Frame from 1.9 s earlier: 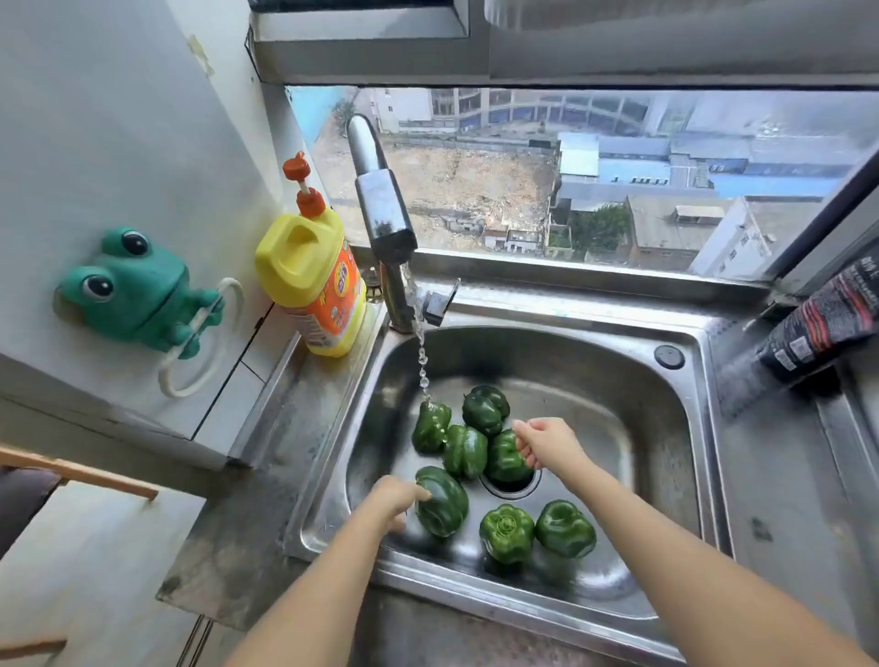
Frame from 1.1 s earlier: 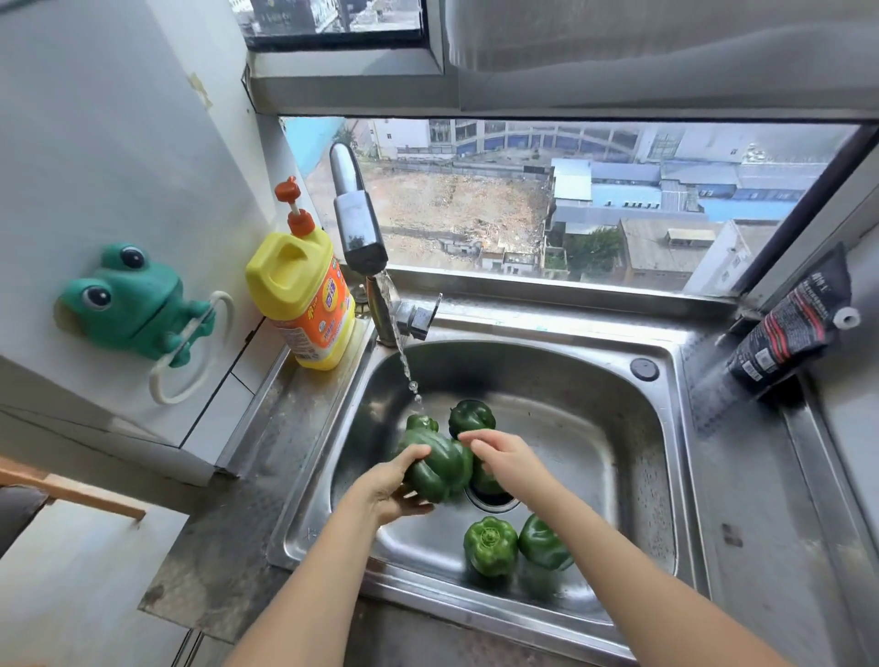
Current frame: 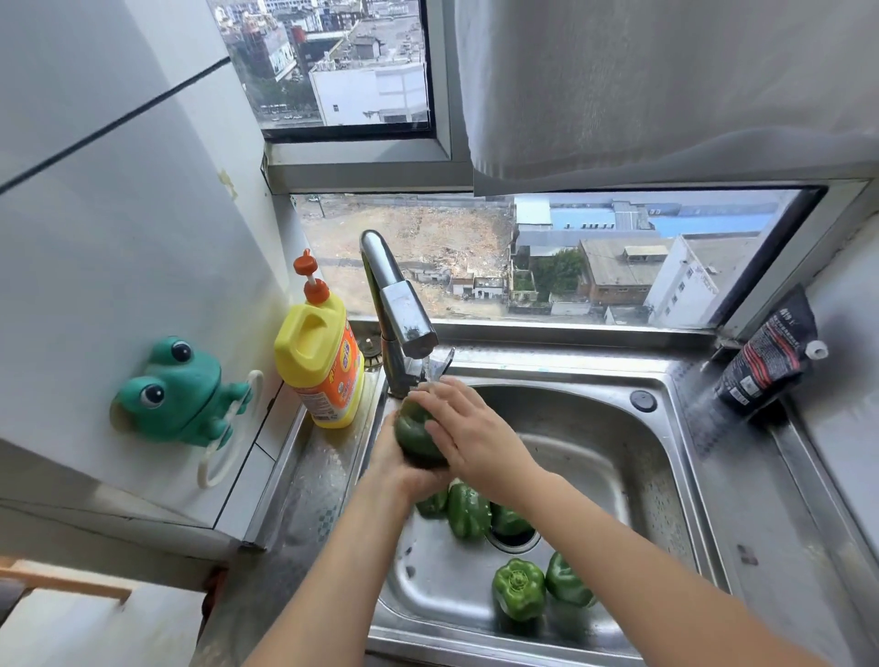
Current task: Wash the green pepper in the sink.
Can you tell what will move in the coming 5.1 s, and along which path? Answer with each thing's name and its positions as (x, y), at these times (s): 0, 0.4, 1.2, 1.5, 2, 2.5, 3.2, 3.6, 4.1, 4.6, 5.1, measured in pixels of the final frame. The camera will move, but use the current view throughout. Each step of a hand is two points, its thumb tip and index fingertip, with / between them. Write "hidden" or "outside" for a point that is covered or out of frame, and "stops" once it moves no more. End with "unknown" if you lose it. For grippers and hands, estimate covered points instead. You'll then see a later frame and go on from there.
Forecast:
large dark green pepper: (422, 433) (437, 442) (413, 425) (448, 424) (468, 406) (434, 402) (433, 416) (429, 402) (446, 429) (432, 419) (443, 417)
left hand: (431, 398)/(451, 406) (431, 384)/(465, 402) (419, 382)/(441, 386) (430, 374)/(457, 388) (442, 379)/(462, 386) (415, 391)/(423, 384) (414, 381)/(424, 385) (409, 365)/(415, 374) (430, 389)/(428, 400) (404, 379)/(419, 385) (428, 382)/(439, 383)
right hand: (432, 421)/(418, 395) (429, 387)/(429, 388) (417, 401)/(408, 383) (441, 359)/(430, 379) (488, 362)/(462, 373) (459, 369)/(452, 375) (435, 387)/(441, 377) (448, 385)/(446, 363) (470, 389)/(476, 415) (463, 402)/(456, 390) (439, 406)/(434, 376)

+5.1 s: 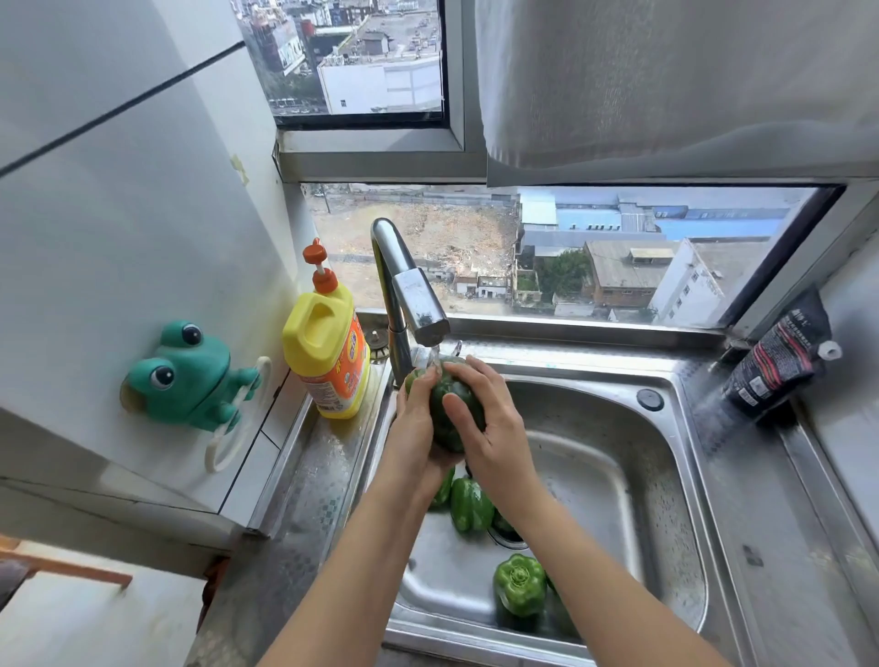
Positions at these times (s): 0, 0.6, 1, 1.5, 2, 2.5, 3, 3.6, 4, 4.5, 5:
large dark green pepper: (450, 407) (448, 416) (464, 411) (458, 398) (429, 420) (457, 389) (436, 394) (453, 415) (425, 435) (421, 435) (414, 440)
chrome faucet lever: (446, 357) (446, 357) (446, 357) (446, 357) (446, 357) (446, 357) (446, 357) (446, 357) (446, 357) (443, 359) (424, 355)
left hand: (436, 372)/(446, 374) (415, 365)/(463, 389) (454, 396)/(461, 371) (446, 380)/(460, 384) (428, 368)/(447, 373) (450, 364)/(441, 350) (429, 365)/(461, 370) (468, 437)/(449, 379) (437, 434)/(426, 399) (419, 427)/(423, 405) (425, 453)/(413, 400)
right hand: (447, 396)/(442, 366) (440, 368)/(446, 381) (479, 356)/(456, 378) (451, 353)/(448, 367) (415, 401)/(410, 390) (459, 339)/(433, 376) (428, 378)/(441, 348) (457, 366)/(453, 383) (447, 348)/(469, 329) (435, 361)/(430, 353) (434, 346)/(431, 336)

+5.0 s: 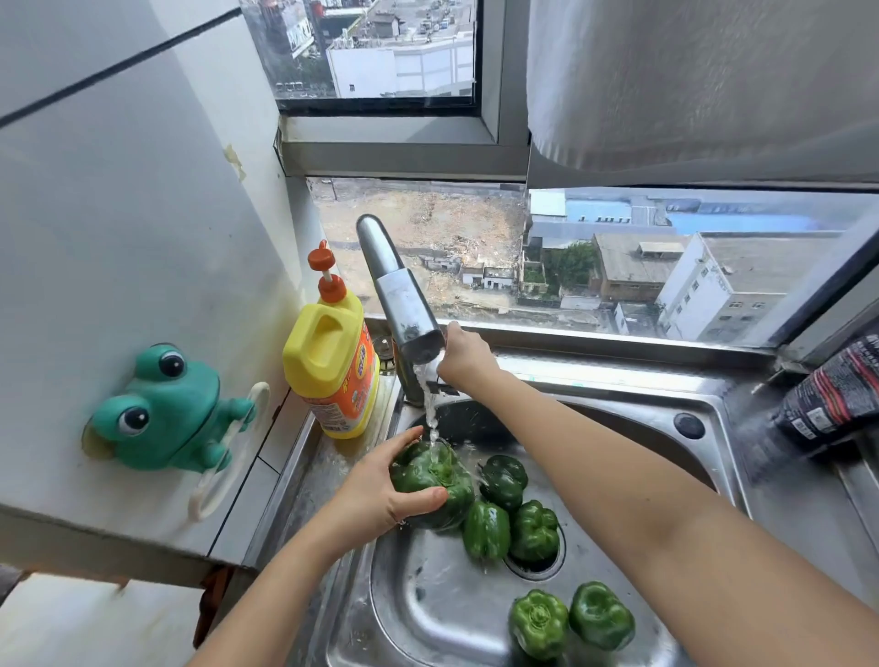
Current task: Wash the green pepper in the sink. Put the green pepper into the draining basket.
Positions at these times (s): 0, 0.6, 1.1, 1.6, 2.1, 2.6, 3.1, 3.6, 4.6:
large dark green pepper: (434, 483) (493, 529) (753, 592) outside hidden hidden hidden hidden hidden
glossy green pepper: (602, 616) (602, 616) (602, 616) (602, 616) (602, 616) (602, 616) (602, 616) (600, 616) (534, 464)
chrome faucet lever: (442, 373) (463, 385) stops
left hand: (447, 500)/(431, 429) (490, 478)/(495, 513) (675, 541)/(686, 544) outside outside outside (660, 602)/(643, 637) (473, 619)/(466, 641) (519, 466)/(526, 474)
right hand: (453, 362)/(450, 350) (511, 403)/(514, 395) (695, 606)/(746, 510) outside outside outside outside (591, 633)/(616, 575) (533, 533)/(551, 443)

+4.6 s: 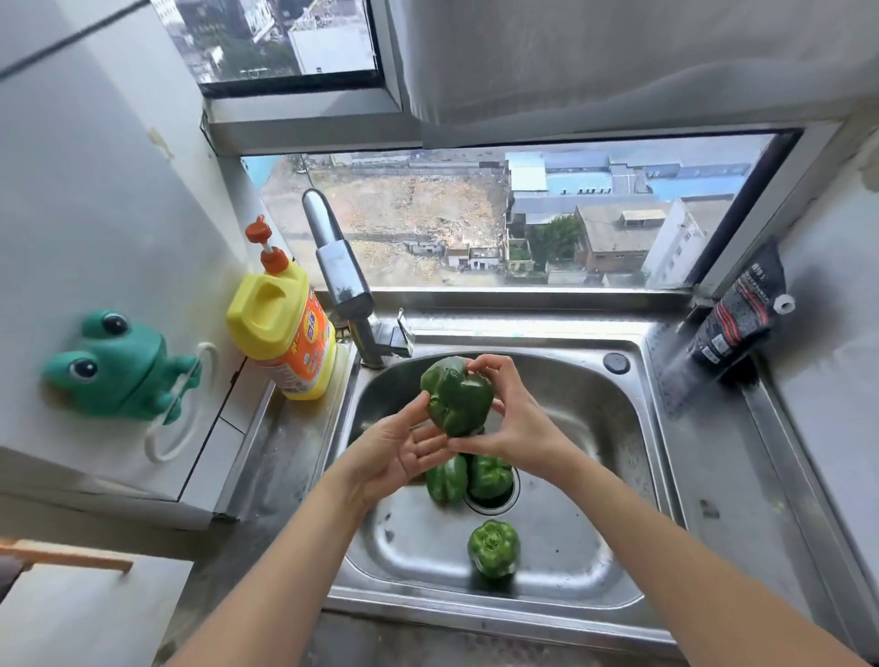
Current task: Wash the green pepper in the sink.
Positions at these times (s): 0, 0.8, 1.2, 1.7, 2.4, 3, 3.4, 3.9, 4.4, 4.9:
glossy green pepper: (457, 396) (381, 398) (378, 394) (386, 389) (392, 394) (392, 381) (390, 375) (385, 378) (402, 373) (393, 378)
left hand: (435, 393)/(455, 408) (389, 433)/(391, 375) (390, 439)/(387, 362) (390, 435)/(395, 362) (383, 363)/(413, 364) (384, 357)/(401, 358) (384, 348)/(396, 348) (376, 341)/(395, 357) (368, 330)/(400, 339) (381, 335)/(415, 354)
right hand: (449, 448)/(465, 374) (383, 326)/(394, 333) (405, 340)/(412, 346) (410, 339)/(421, 347) (392, 356)/(381, 365) (383, 341)/(385, 365) (397, 349)/(401, 342) (389, 368)/(389, 347) (383, 333)/(399, 335) (385, 370)/(374, 346)

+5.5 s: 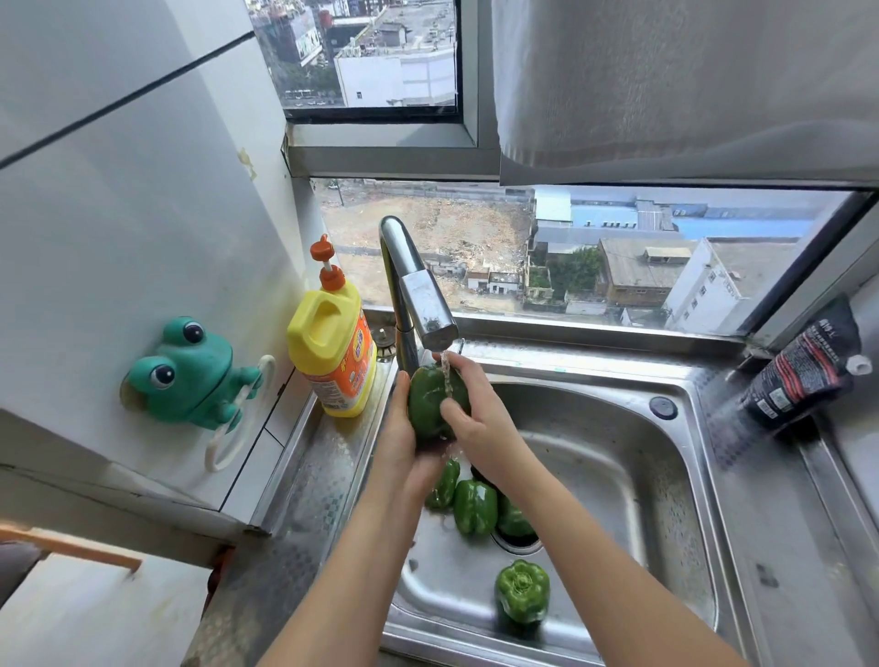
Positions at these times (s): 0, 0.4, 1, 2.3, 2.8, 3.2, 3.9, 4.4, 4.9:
glossy green pepper: (438, 402) (465, 383) (467, 389) (454, 385) (458, 400) (444, 385) (450, 419) (427, 415) (423, 429)
chrome faucet lever: (454, 356) (454, 356) (454, 356) (454, 356) (454, 356) (454, 356) (454, 356) (457, 365) (435, 358)
left hand: (418, 367)/(450, 372) (459, 374)/(459, 351) (437, 361)/(463, 363) (433, 366)/(462, 379) (443, 353)/(466, 364) (442, 355)/(451, 358) (451, 429)/(459, 384) (441, 406)/(450, 405) (433, 473)/(435, 411)
right hand: (442, 396)/(435, 355) (483, 357)/(465, 347) (461, 347)/(452, 374) (452, 348)/(461, 368) (449, 357)/(446, 365) (458, 345)/(471, 381) (470, 351)/(483, 344) (452, 365)/(454, 364) (447, 354)/(452, 368)

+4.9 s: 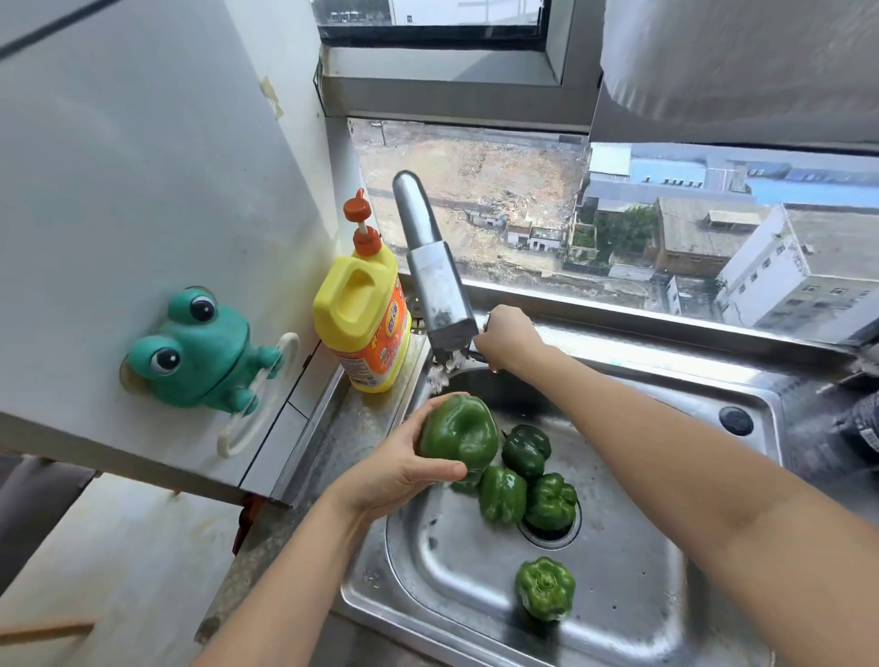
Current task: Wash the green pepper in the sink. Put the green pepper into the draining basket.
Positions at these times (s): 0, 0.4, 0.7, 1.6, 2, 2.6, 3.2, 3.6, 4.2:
glossy green pepper: (459, 436) (437, 447) (471, 452) outside outside hidden hidden hidden hidden
left hand: (465, 481)/(473, 408) (424, 461)/(456, 423) (446, 413)/(489, 432) (604, 559)/(639, 525) outside outside outside (494, 579)/(488, 585) (447, 584)/(445, 587)
right hand: (489, 338)/(494, 356) (485, 339)/(492, 351) (500, 369)/(509, 356) (697, 654)/(711, 551) outside unknown

